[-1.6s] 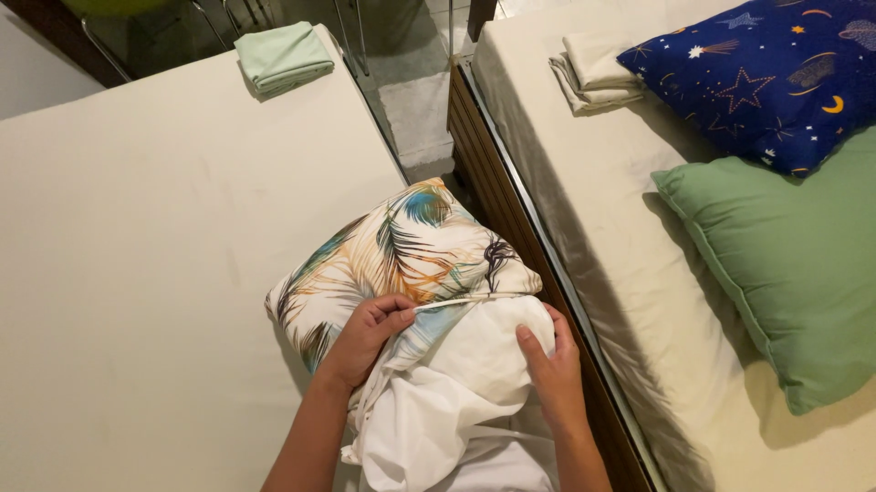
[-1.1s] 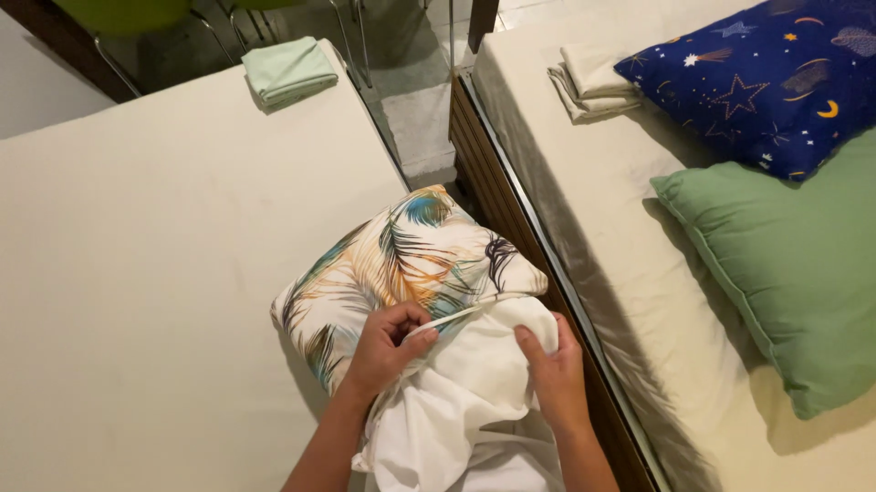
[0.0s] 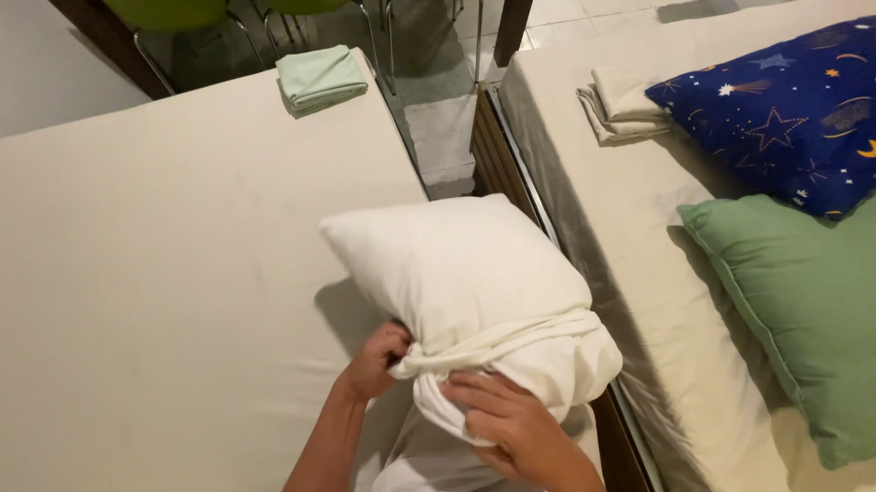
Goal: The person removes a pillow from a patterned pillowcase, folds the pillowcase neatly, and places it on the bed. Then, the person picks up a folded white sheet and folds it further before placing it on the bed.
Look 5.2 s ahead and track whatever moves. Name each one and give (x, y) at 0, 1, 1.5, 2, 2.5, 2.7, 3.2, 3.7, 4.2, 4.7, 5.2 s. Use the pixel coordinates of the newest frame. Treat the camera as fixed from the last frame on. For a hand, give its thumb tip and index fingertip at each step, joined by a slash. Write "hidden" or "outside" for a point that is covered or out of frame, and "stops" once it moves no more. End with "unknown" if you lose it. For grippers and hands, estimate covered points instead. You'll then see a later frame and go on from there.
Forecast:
leaf-patterned pillowcase: (458, 273) (443, 274) (442, 262) (437, 263) (443, 252) (491, 204) (432, 238) (421, 279) (417, 264) stops
white pillow: (513, 362) (507, 364) (493, 357) (492, 360) (492, 352) (519, 344) (525, 335) (511, 364) (510, 347) (512, 342) (505, 346)
left hand: (407, 359)/(417, 362) (402, 347)/(407, 362) (414, 369)/(409, 359) (417, 360)/(397, 329) (423, 331)/(432, 322) (438, 349)/(432, 322) (446, 358)/(435, 321) (390, 368)/(404, 376) (423, 365)/(433, 332) (414, 348)/(411, 339) (387, 346)/(407, 354)
right hand: (474, 447)/(488, 436) (472, 457)/(465, 447) (481, 442)/(485, 437) (595, 350)/(624, 329) (563, 309)/(579, 294) (580, 320)/(607, 304) (480, 384)/(486, 378) (485, 445)/(472, 434) (464, 435)/(454, 424) (466, 434)/(446, 425) (456, 450)/(457, 440)

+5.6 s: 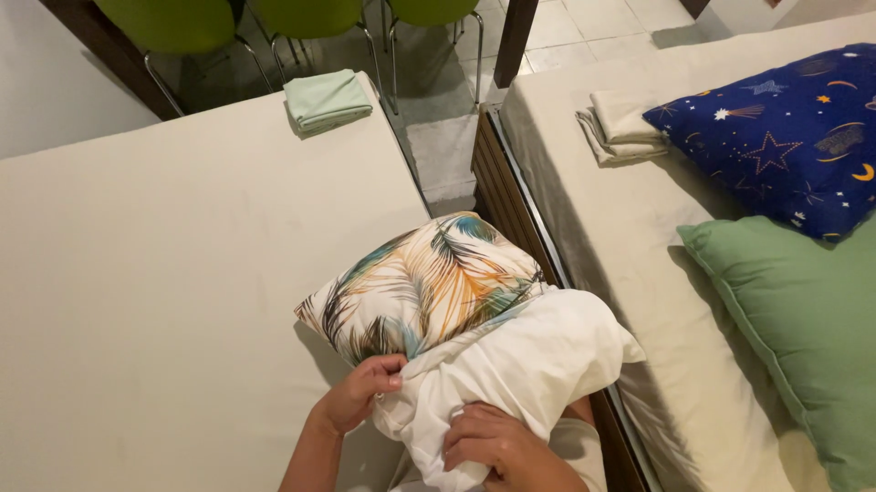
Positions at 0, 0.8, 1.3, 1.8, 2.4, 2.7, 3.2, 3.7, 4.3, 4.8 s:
leaf-patterned pillowcase: (422, 290) (415, 292) (411, 289) (397, 279) (406, 273) (398, 280) (401, 287) (400, 255) (448, 270) (428, 282)
white pillow: (513, 366) (493, 374) (487, 371) (449, 404) (425, 412) (425, 412) (445, 411) (481, 378) (505, 373) (508, 375)
left hand: (398, 384)/(408, 381) (390, 422)/(379, 417) (388, 412)/(369, 403) (474, 318)/(492, 302) (455, 321)/(446, 333) (454, 332)/(457, 329) (421, 341)/(420, 336) (403, 310)/(410, 302) (405, 360)/(406, 318) (417, 359)/(410, 328)
right hand: (473, 484)/(453, 469) (489, 366)/(500, 334) (563, 323)/(584, 299) (510, 387)/(508, 343) (486, 438)/(477, 409) (497, 420)/(498, 379) (498, 413)/(508, 369) (540, 389)/(549, 355) (484, 416)/(476, 402) (472, 462)/(446, 434)

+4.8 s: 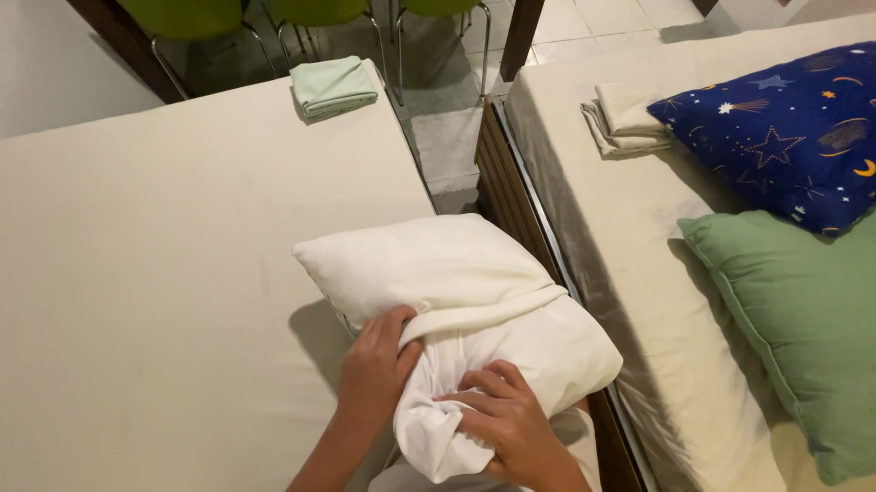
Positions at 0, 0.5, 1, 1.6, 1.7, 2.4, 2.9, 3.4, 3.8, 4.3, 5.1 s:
leaf-patterned pillowcase: (427, 271) (427, 279) (422, 275) (411, 273) (404, 267) (399, 272) (382, 270) (386, 268) (395, 262) (434, 215) (434, 283)
white pillow: (504, 362) (492, 371) (482, 364) (462, 376) (448, 376) (443, 391) (425, 383) (443, 380) (457, 376) (581, 332) (551, 346)
left hand: (414, 346)/(408, 315) (395, 338)/(411, 339) (400, 347)/(389, 331) (389, 338)/(377, 343) (352, 313)/(342, 324) (486, 306)/(501, 294) (461, 250)/(461, 255) (479, 280)/(481, 270) (474, 274)/(488, 259) (444, 314)/(448, 294) (440, 383)/(461, 375)
right hand: (465, 446)/(441, 418) (485, 449)/(474, 438) (450, 487)/(437, 457) (495, 360)/(508, 320) (486, 368)/(498, 327) (505, 369)/(517, 329) (478, 410)/(471, 381) (500, 392)/(520, 355) (511, 393)/(519, 364) (581, 451)/(542, 403) (459, 444)/(474, 383)

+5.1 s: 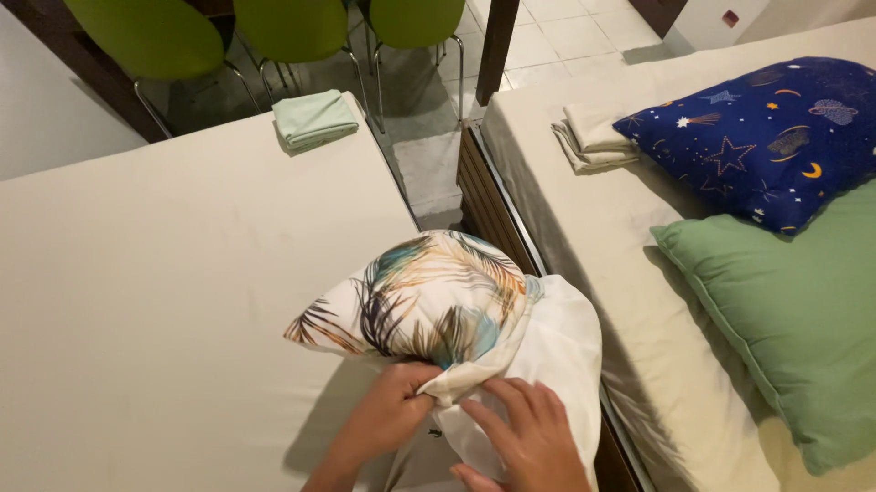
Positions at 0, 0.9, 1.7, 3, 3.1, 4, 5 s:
leaf-patterned pillowcase: (424, 303) (434, 301) (437, 301) (478, 273) (500, 273) (414, 285) (394, 273)
white pillow: (541, 362) (550, 347) (556, 344) (547, 374) (555, 381) (524, 352) (448, 389)
left hand: (433, 404)/(454, 394) (467, 428)/(476, 376) (479, 427)/(488, 393) (462, 353)/(453, 332) (468, 345)/(464, 326) (455, 347)/(440, 319) (435, 305)/(451, 281)
right hand: (454, 466)/(466, 402) (496, 445)/(495, 406) (493, 436)/(505, 371) (506, 412)/(500, 383) (520, 410)/(514, 380) (472, 420)/(465, 414) (467, 401)/(477, 398)

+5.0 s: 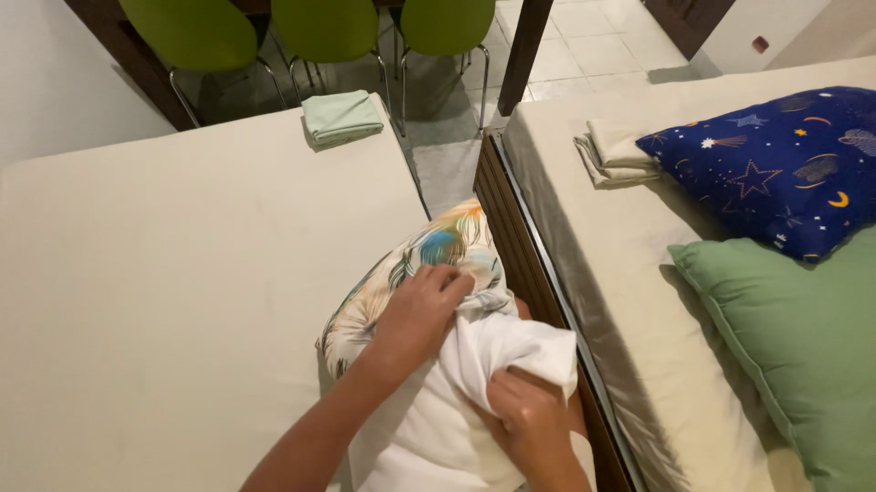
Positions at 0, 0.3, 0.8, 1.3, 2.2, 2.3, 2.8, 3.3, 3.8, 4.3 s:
leaf-patterned pillowcase: (411, 273) (415, 261) (420, 259) (406, 180) (388, 293) (391, 293) (393, 300) (445, 318) (432, 289) (432, 292)
white pillow: (458, 390) (443, 392) (448, 383) (574, 300) (500, 345) (501, 345) (497, 347) (543, 393) (517, 388) (517, 387)
left hand: (449, 306)/(466, 283) (441, 277)/(449, 270) (430, 274)/(459, 257) (422, 275)/(425, 258) (415, 369)/(406, 329) (424, 379)/(405, 332) (381, 379)/(392, 386) (433, 432)/(440, 432) (431, 337)/(438, 316) (457, 326)/(443, 348)
right hand: (477, 403)/(487, 399) (470, 444)/(469, 436) (486, 419)/(500, 419) (575, 420)/(560, 392) (460, 393)/(443, 369) (459, 398)/(440, 377) (482, 399)/(466, 397) (484, 371)/(482, 352) (448, 351)/(450, 320) (470, 348)/(459, 320)

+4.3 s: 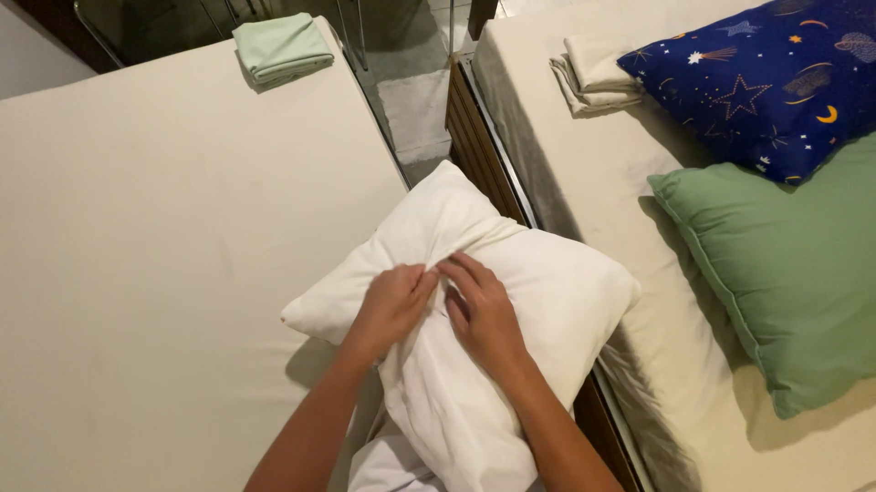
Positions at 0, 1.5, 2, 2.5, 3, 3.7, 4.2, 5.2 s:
leaf-patterned pillowcase: (408, 239) (469, 247) (461, 253) (463, 244) (496, 243) (484, 255) (495, 263) (233, 287)
white pillow: (500, 335) (507, 370) (507, 369) (515, 369) (524, 369) (550, 360) (549, 380) (595, 352)
left hand: (436, 275)/(423, 297) (431, 335)/(441, 331) (413, 325)/(407, 295) (433, 305)/(436, 276) (443, 310)/(441, 295) (450, 352)/(417, 326) (437, 327)/(452, 324) (233, 343)/(247, 302)
right hand: (450, 297)/(437, 269) (446, 397)/(493, 323) (518, 385)/(487, 337) (496, 389)/(480, 335) (416, 420)/(454, 315) (509, 360)/(486, 317) (472, 379)/(497, 308) (638, 408)/(646, 408)

